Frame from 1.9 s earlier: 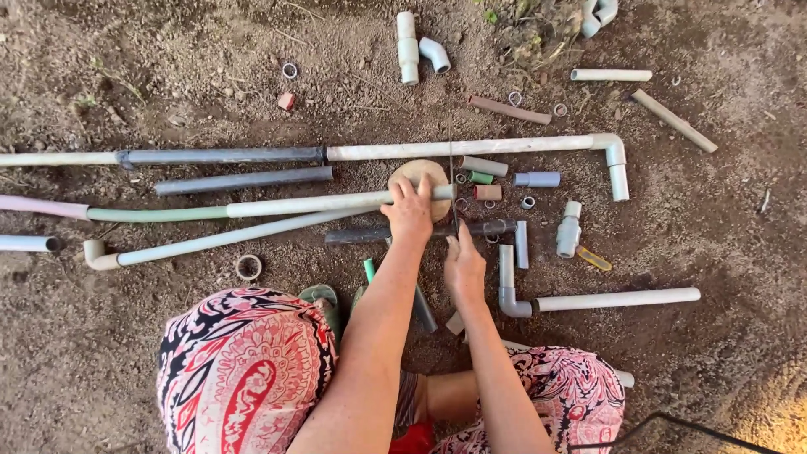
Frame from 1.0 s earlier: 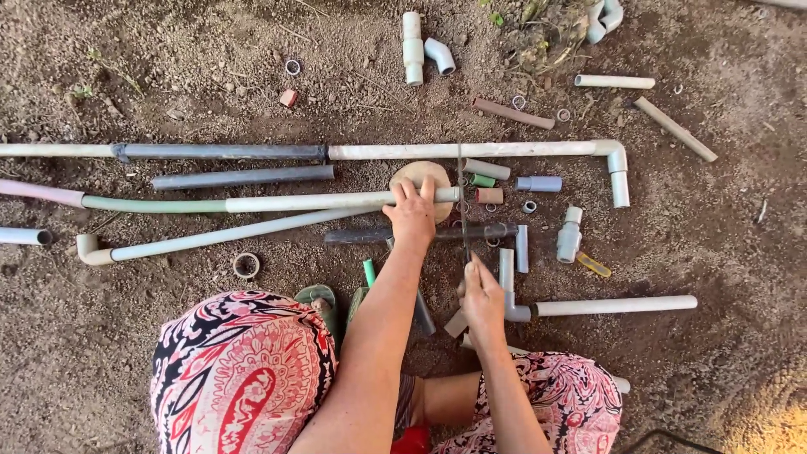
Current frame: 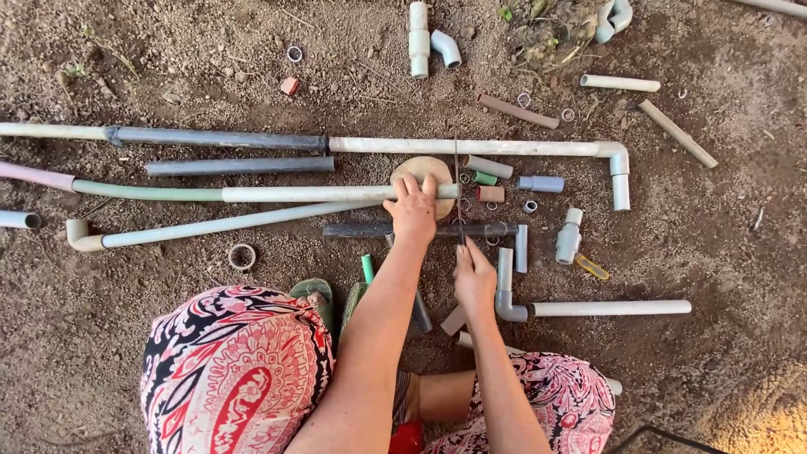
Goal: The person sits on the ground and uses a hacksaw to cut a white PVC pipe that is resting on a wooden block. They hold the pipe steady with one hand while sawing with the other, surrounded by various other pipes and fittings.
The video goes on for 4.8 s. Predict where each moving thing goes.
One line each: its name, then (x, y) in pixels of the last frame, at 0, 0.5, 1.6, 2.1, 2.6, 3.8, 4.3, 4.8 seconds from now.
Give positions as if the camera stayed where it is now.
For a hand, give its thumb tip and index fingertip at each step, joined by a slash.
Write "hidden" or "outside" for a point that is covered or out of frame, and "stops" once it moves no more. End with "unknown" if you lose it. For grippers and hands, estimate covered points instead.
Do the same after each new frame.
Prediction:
hacksaw with black handle: (459, 213) (458, 210) (457, 243) (460, 208) (457, 233) (461, 248) (460, 241) (458, 193)
right hand: (462, 250)/(463, 241) (460, 242)/(462, 233) (454, 285)/(460, 274) (458, 242)/(460, 231) (452, 279)/(459, 265) (464, 290)/(470, 279) (471, 281)/(469, 269) (461, 211)/(465, 204)

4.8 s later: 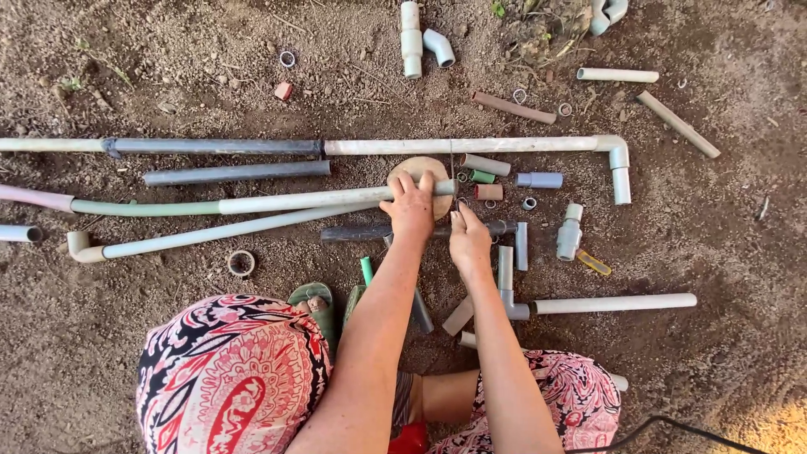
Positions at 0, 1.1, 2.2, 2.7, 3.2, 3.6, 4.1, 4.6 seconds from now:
hacksaw with black handle: (454, 192) (454, 207) (454, 200) (459, 258) (458, 255) (461, 257) (455, 198) (458, 240)
left hand: (420, 198)/(427, 177) (419, 203)/(426, 177) (418, 202)/(425, 174) (419, 212)/(423, 176) (417, 220)/(427, 176) (415, 218)/(428, 180) (420, 199)/(426, 174) (420, 204)/(427, 178)
right hand: (458, 210)/(462, 203) (458, 240)/(459, 225) (454, 226)/(459, 213) (467, 308)/(470, 288) (464, 309)/(468, 285) (469, 311)/(470, 289) (454, 222)/(459, 209) (460, 287)/(463, 271)

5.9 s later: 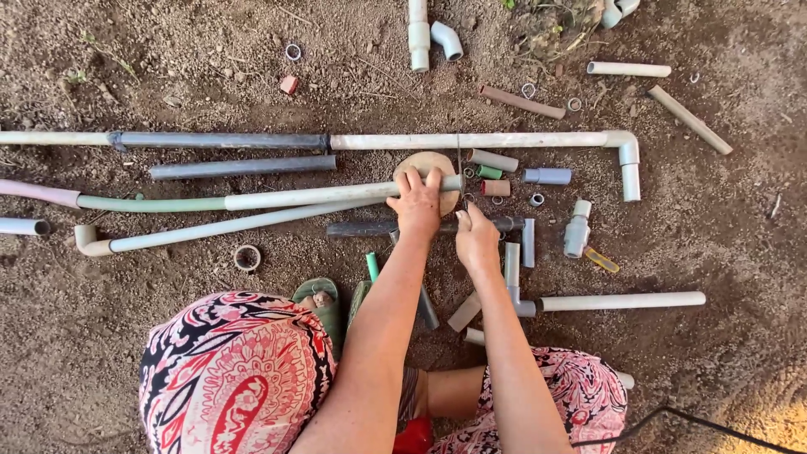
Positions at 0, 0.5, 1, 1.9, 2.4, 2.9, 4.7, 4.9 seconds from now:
hacksaw with black handle: (463, 192) (466, 246) (460, 193) (461, 193) (467, 235) (463, 195) (523, 212) (523, 212)
left hand: (427, 196)/(434, 173) (426, 201)/(432, 175) (426, 199)/(433, 174) (425, 198)/(434, 169) (426, 203)/(433, 170) (425, 196)/(434, 168) (437, 210)/(437, 164) (440, 209)/(437, 164)
right hand: (467, 211)/(471, 201) (472, 288)/(475, 272) (462, 209)/(468, 201) (462, 213)/(466, 202) (478, 279)/(478, 271) (467, 212)/(463, 213) (741, 219)/outside (538, 274)/(568, 261)

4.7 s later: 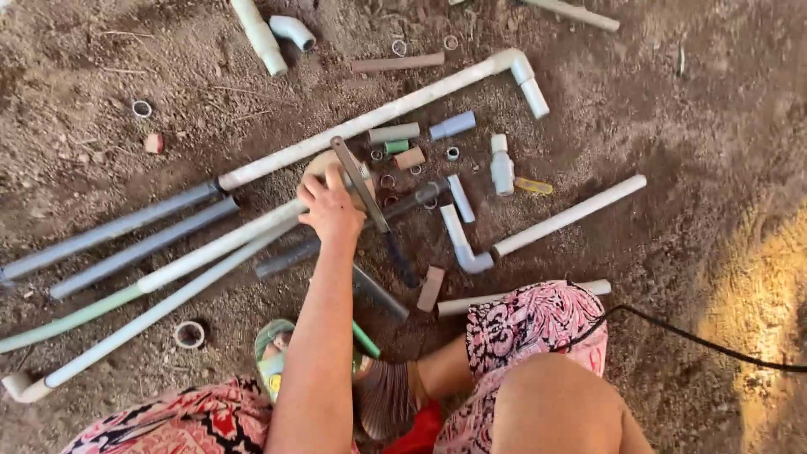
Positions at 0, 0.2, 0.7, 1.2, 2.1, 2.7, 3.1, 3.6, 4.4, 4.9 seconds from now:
hacksaw with black handle: (375, 213) (375, 213) (373, 207) (384, 219) (382, 222) (365, 189) (384, 227) (359, 183) (367, 201) (365, 204)
left hand: (355, 208)/(330, 163) (356, 206)/(329, 164) (345, 208)/(329, 168) (342, 207)/(327, 170) (342, 209)/(327, 168) (338, 204)/(330, 171) (343, 211)/(330, 174) (339, 205)/(332, 174) stops

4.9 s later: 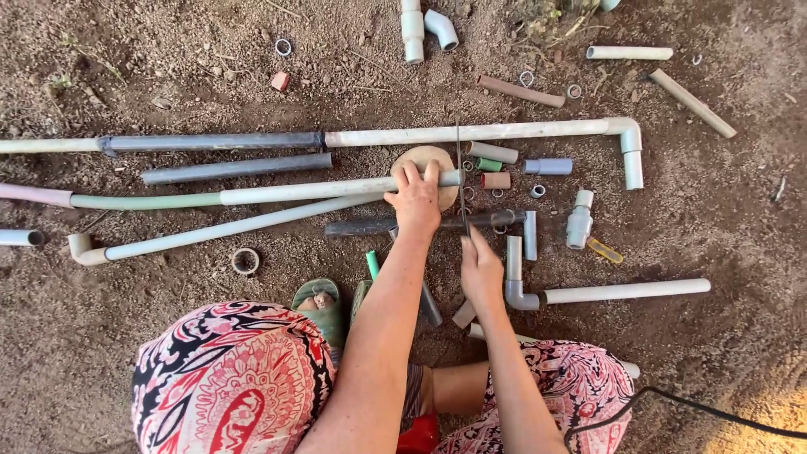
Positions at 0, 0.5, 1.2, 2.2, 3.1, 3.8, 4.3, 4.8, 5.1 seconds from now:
hacksaw with black handle: (463, 204) (472, 240) (464, 211) (464, 210) (461, 186) (465, 190) (465, 222) (466, 195) (464, 193)
right hand: (467, 240)/(467, 226) (483, 285)/(482, 269) (469, 258)/(470, 243) (466, 251)/(467, 238) (466, 211)/(467, 199) (468, 212)/(469, 201) (471, 265)/(471, 252) (470, 224)/(471, 211) (467, 218)/(470, 206)

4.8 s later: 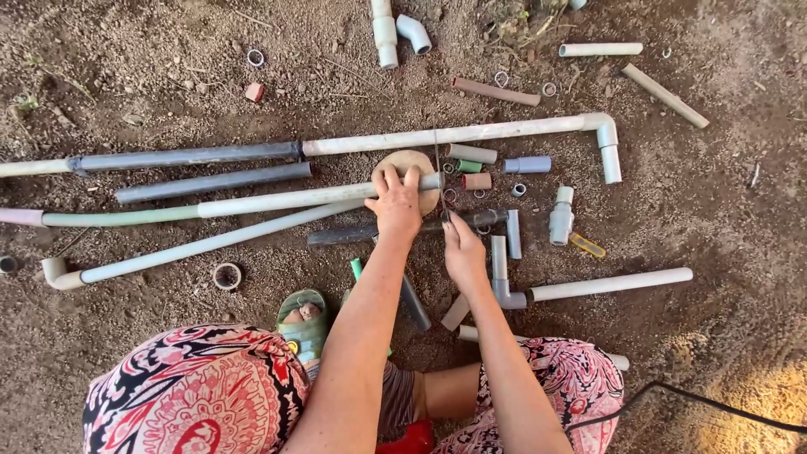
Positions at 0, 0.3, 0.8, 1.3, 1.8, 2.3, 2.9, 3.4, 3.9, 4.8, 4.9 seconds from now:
hacksaw with black handle: (443, 197) (440, 194) (446, 227) (442, 199) (445, 219) (442, 201) (443, 198) (447, 239) (442, 190) (443, 198) (442, 190)
right hand: (448, 225)/(449, 212) (443, 219)/(447, 208) (454, 269)/(457, 254) (444, 231)/(446, 217) (453, 258)/(451, 245) (444, 232)/(446, 219) (447, 225)/(447, 213) (455, 282)/(456, 267) (444, 214)/(446, 203) (445, 222)/(447, 210) (445, 210)/(448, 200)

